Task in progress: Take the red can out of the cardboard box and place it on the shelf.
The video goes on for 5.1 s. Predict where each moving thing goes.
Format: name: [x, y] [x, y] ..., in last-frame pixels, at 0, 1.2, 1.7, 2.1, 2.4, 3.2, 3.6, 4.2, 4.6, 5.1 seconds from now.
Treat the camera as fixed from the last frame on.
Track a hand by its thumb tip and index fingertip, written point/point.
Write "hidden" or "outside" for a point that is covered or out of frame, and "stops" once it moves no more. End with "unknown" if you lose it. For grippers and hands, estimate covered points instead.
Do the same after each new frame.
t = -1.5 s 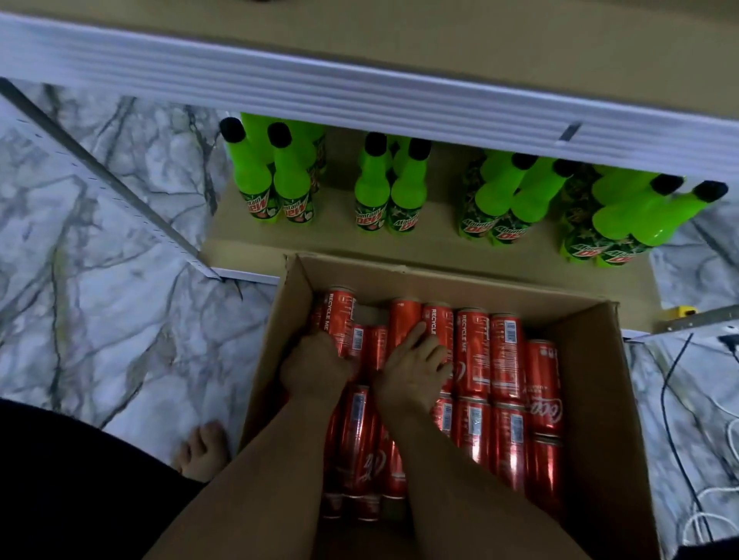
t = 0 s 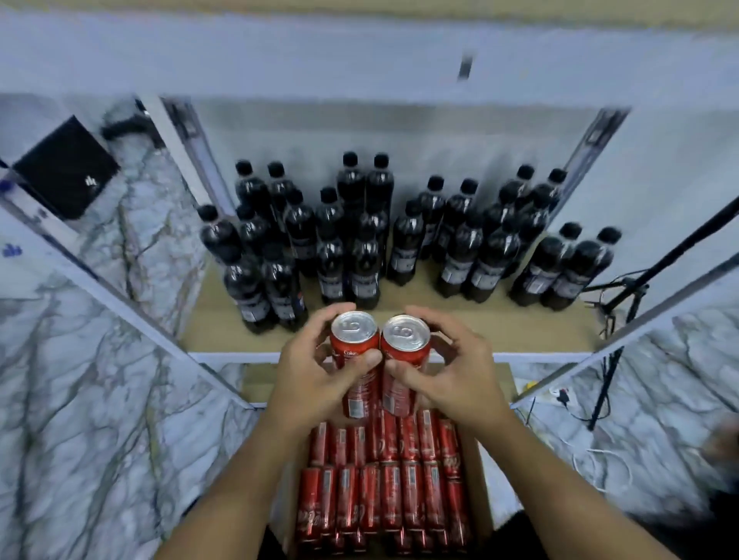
red soda can: [357, 364] outside outside stops
red soda can: [403, 364] outside outside stops
red soda can: [387, 427] [387, 427] [387, 427] [387, 427] [387, 427] [387, 427] [387, 426] [380, 428] [369, 426] [403, 405]
red soda can: [408, 430] [408, 430] [408, 430] [408, 430] [408, 430] [408, 430] [408, 425] [406, 425] [412, 429] [437, 420]
left hand: [382, 353]/[356, 312] outside outside outside outside [387, 441]/[383, 432] [403, 447]/[387, 435] [389, 447]/[378, 436] [387, 426]/[368, 415] [427, 401]/[410, 383]
right hand: [391, 361]/[409, 310] outside outside outside outside [413, 436]/[415, 433] [400, 448]/[418, 429] [403, 448]/[418, 428] [411, 437]/[418, 421] [437, 439]/[439, 389]

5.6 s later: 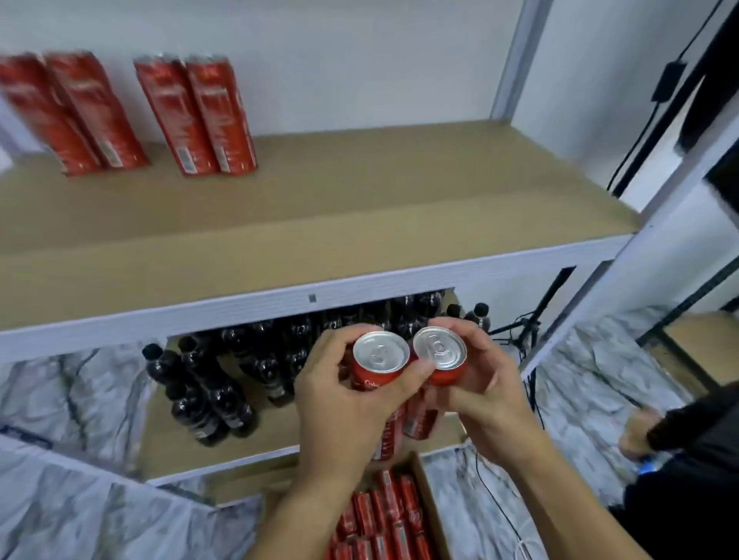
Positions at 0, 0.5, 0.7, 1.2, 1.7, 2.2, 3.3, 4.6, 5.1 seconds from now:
red soda can: [379, 390] [374, 152] [352, 143] [320, 105] [303, 94] [299, 93] hidden hidden hidden
red soda can: [432, 381] [436, 156] [404, 147] [363, 115] [343, 99] [338, 96] hidden hidden hidden
red soda can: hidden hidden hidden hidden hidden hidden hidden outside [335, 541]
left hand: [429, 366]/[388, 341] [447, 68]/[387, 67] [403, 89]/[361, 73] [349, 37]/[316, 37] [323, 30]/[295, 35] [317, 34]/[287, 32] [362, 439]/[363, 427] outside/[348, 540] [332, 545]/[317, 525]
right hand: [426, 401]/[429, 333] [431, 96]/[438, 64] [393, 111]/[403, 70] [350, 79]/[355, 53] [329, 69]/[342, 41] [322, 63]/[339, 37] [396, 421]/[394, 405] [384, 508]/[401, 491] [383, 504]/[399, 487]

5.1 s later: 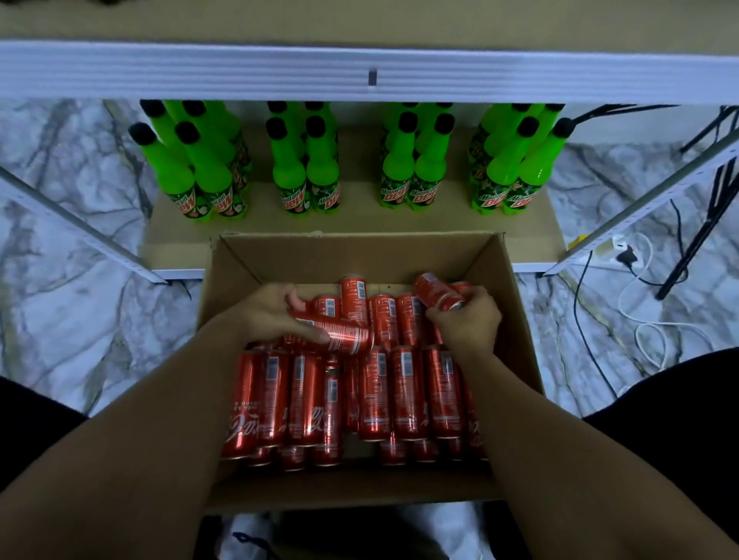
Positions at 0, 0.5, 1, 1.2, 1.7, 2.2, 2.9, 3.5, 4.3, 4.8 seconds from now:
red soda can: [329, 334] [363, 268] hidden hidden hidden hidden hidden hidden hidden hidden
red soda can: hidden hidden hidden hidden hidden hidden hidden hidden [411, 381] [371, 391]
left hand: [324, 345]/[303, 317] [356, 276]/[356, 267] unknown
right hand: [422, 310]/[454, 292] [438, 249]/[448, 237] unknown

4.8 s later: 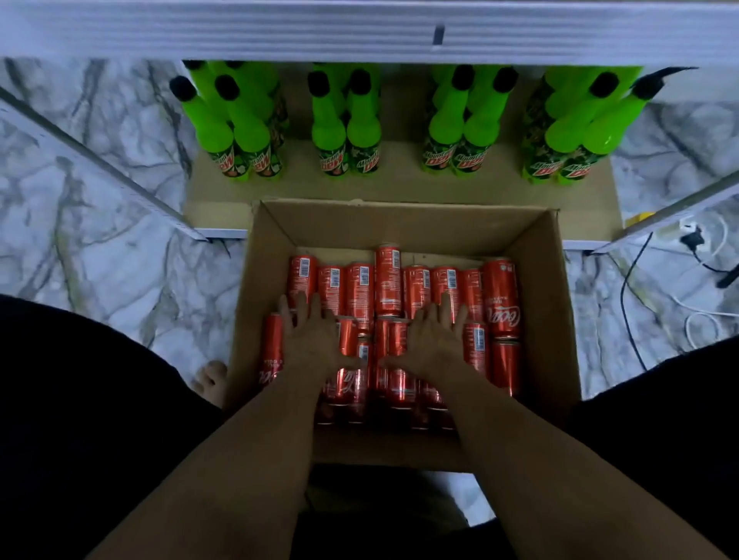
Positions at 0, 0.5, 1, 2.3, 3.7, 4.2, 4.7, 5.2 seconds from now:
red soda can: [341, 358] [354, 328] [344, 320] hidden hidden hidden hidden hidden
red soda can: [401, 360] [396, 336] [427, 323] hidden hidden hidden hidden hidden
left hand: [368, 360]/[327, 302] [375, 357]/[354, 291] [364, 345]/[356, 294] unknown
right hand: [380, 359]/[422, 303] [376, 351]/[397, 297] [416, 340]/[424, 301] unknown

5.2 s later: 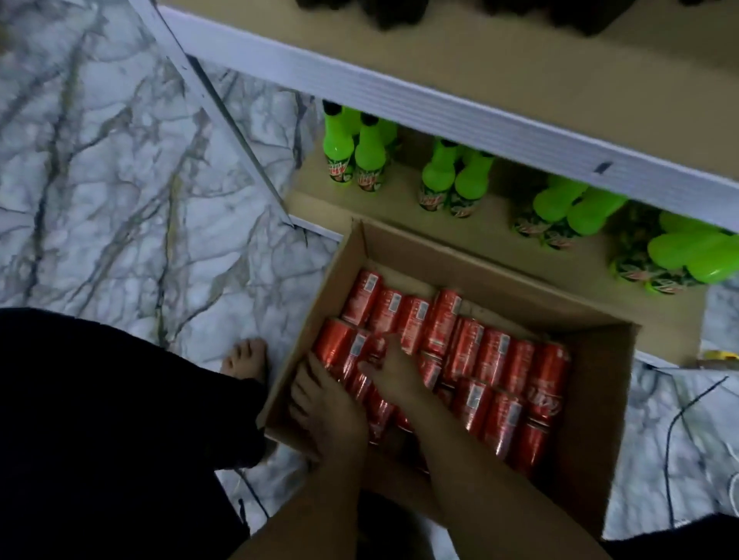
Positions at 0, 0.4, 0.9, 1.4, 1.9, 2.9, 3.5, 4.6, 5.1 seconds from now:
red soda can: [331, 345] [331, 346] [341, 348] [379, 329] [411, 138] hidden hidden hidden hidden
red soda can: [353, 353] [356, 356] [376, 361] [431, 355] [634, 190] hidden hidden hidden hidden
left hand: [353, 388]/[312, 358] [340, 385]/[319, 358] [358, 372]/[325, 341] [386, 309]/[370, 291] [516, 138]/[464, 26] unknown
right hand: [359, 363]/[377, 333] [344, 371]/[361, 338] [371, 360]/[397, 338] [410, 370]/[429, 325] [588, 270]/[671, 84] unknown

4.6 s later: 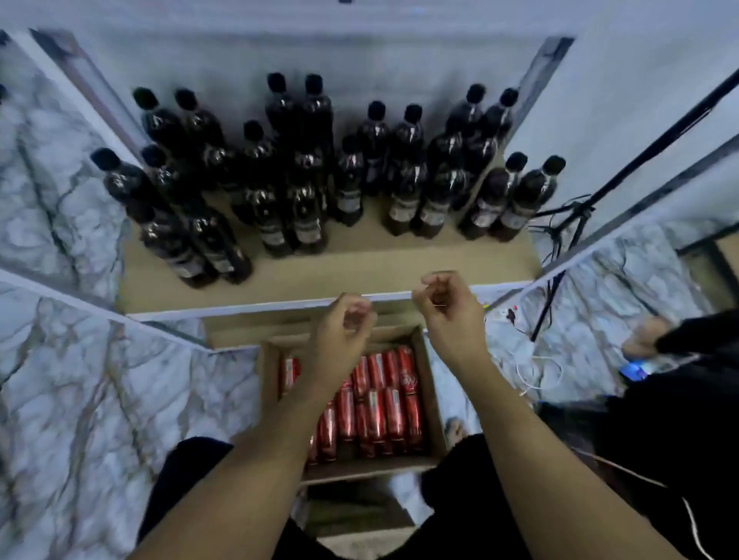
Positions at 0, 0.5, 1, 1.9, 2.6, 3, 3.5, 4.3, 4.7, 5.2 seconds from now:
red soda can: hidden [376, 416] [376, 412] [352, 397] [390, 340] [691, 38] hidden outside outside outside
red soda can: hidden hidden [415, 415] [390, 401] [423, 347] outside outside outside outside outside
left hand: [374, 317]/[373, 311] [381, 400]/[366, 380] [386, 424]/[372, 403] [358, 393]/[334, 379] [406, 325]/[394, 294] [714, 49]/outside unknown
right hand: [422, 294]/[425, 287] [394, 401]/[400, 386] [391, 422]/[405, 399] [391, 413]/[403, 394] [425, 346]/[428, 303] outside unknown

